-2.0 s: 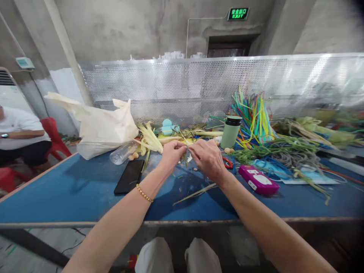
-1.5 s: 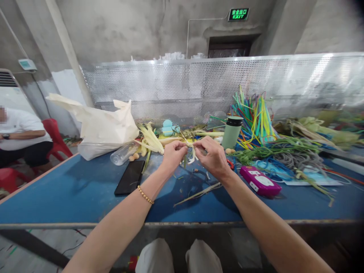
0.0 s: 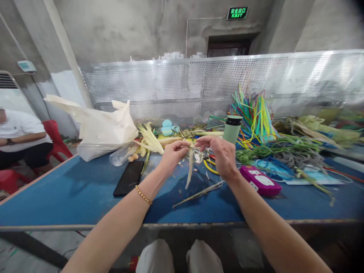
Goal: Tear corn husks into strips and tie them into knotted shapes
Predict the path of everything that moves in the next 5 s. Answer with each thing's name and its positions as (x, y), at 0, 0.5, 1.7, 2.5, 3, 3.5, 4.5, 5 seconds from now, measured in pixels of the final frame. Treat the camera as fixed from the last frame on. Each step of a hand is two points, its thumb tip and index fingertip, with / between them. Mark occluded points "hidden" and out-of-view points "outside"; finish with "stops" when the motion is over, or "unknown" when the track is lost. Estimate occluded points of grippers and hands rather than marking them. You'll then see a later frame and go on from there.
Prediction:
knotted corn husk strips: (191, 152) (196, 153) (198, 159) (193, 156) (193, 157) (194, 156) (190, 151) (192, 152)
left hand: (192, 150)/(193, 147) (196, 155)/(196, 153) (200, 162)/(197, 165) (194, 160)/(192, 159) (197, 160)/(191, 163) (199, 157)/(193, 163) (192, 148)/(191, 149) (193, 152)/(190, 152)
right hand: (204, 141)/(196, 147) (194, 147)/(194, 148) (201, 140)/(199, 145) (192, 151)/(195, 155) (192, 153)/(193, 154) (191, 152)/(194, 153) (192, 150)/(197, 153) (194, 149)/(194, 149)

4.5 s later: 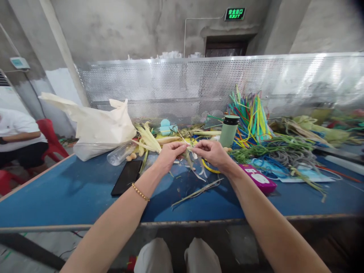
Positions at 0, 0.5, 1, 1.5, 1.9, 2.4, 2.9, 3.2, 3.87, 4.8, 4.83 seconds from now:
left hand: (190, 147)/(190, 148) (192, 151)/(189, 151) (192, 154)/(189, 155) (196, 153)/(190, 157) (192, 148)/(187, 151) (192, 149)/(188, 151) (191, 147)/(189, 145) (189, 145)/(187, 138) (197, 156)/(189, 162) (196, 158)/(192, 161) (196, 158)/(192, 161)
right hand: (191, 149)/(196, 152) (193, 148)/(193, 148) (194, 149)/(193, 148) (192, 150)/(192, 148) (202, 142)/(202, 144) (188, 150)/(191, 153) (190, 146)/(198, 152) (190, 148)/(197, 154) (192, 153)/(197, 156) stops

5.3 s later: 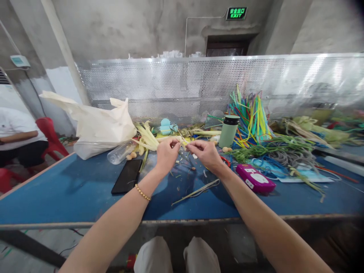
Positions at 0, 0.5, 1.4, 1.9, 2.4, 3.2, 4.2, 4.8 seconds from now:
knotted corn husk strips: (183, 144) (187, 142) (187, 147) (187, 148) (189, 146) (191, 152) (189, 147) (193, 151)
left hand: (180, 144)/(180, 146) (184, 146)/(188, 144) (190, 150)/(186, 151) (190, 150)/(185, 151) (193, 150)/(184, 154) (194, 154)/(188, 156) (194, 153)/(189, 155) (197, 155)/(191, 157)
right hand: (188, 146)/(187, 148) (190, 141)/(190, 148) (189, 145)/(193, 150) (199, 142)/(203, 142) (193, 144)/(193, 146) (201, 140)/(205, 145) (191, 145)/(194, 151) (195, 142)/(196, 145)

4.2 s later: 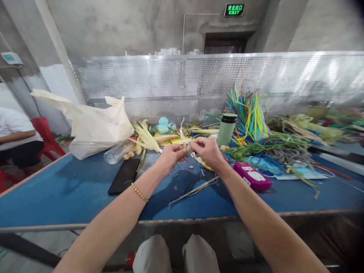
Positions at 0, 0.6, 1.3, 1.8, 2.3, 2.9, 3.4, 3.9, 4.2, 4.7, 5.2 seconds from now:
knotted corn husk strips: (187, 146) (190, 150) (192, 152) (190, 150) (190, 150) (179, 153) (184, 147) (187, 148) (188, 148) stops
right hand: (189, 143)/(191, 150) (193, 140)/(194, 144) (190, 147)/(196, 151) (191, 144)/(198, 149) (193, 140)/(196, 147) (183, 152)/(182, 159) (190, 144)/(188, 142) (191, 144)/(191, 146) (189, 145)/(191, 149) (192, 146)/(196, 152) (190, 144)/(194, 152)

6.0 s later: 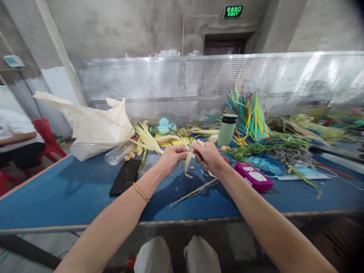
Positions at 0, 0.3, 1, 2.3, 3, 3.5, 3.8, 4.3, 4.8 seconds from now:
knotted corn husk strips: (191, 150) (191, 150) (189, 149) (189, 147) (189, 148) (189, 147) (188, 147) (184, 146) (183, 146)
left hand: (196, 154)/(189, 155) (194, 154)/(189, 156) (191, 152)/(188, 151) (191, 152)/(187, 150) (192, 152)/(189, 154) (193, 152)/(187, 156) (191, 150)/(187, 154) (188, 148)/(185, 149) (186, 147)/(185, 146)
right hand: (191, 147)/(196, 153) (193, 147)/(198, 152) (193, 148)/(198, 154) (194, 141)/(193, 143) (191, 147)/(191, 147) (193, 141)/(197, 149) (192, 141)/(194, 149) (186, 150)/(187, 153) (187, 151)/(182, 156)

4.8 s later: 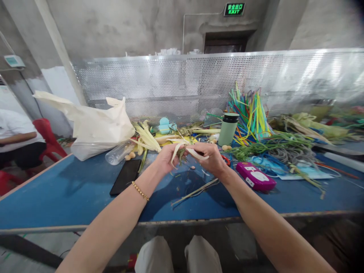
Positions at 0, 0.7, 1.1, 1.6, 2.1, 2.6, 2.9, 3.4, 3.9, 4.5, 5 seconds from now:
knotted corn husk strips: (184, 146) (188, 146) (189, 149) (193, 156) (192, 154) (191, 150) (191, 150) (192, 150) (191, 150) (191, 149) (194, 152)
left hand: (187, 146)/(186, 146) (191, 148)/(186, 151) (191, 151)/(187, 154) (196, 160)/(193, 161) (194, 158)/(190, 161) (194, 154)/(188, 156) (193, 153)/(189, 155) (194, 153)/(190, 156) (193, 153)/(190, 156) (192, 151)/(188, 153) (194, 157)/(189, 158)
right hand: (188, 151)/(183, 155) (190, 146)/(192, 154) (193, 149)/(195, 155) (194, 147)/(194, 151) (196, 153)/(192, 152) (190, 146)/(198, 152) (194, 143)/(195, 151) (194, 150)/(193, 150) (194, 148)/(194, 149) (207, 140)/(205, 140) (244, 120)/(223, 122)

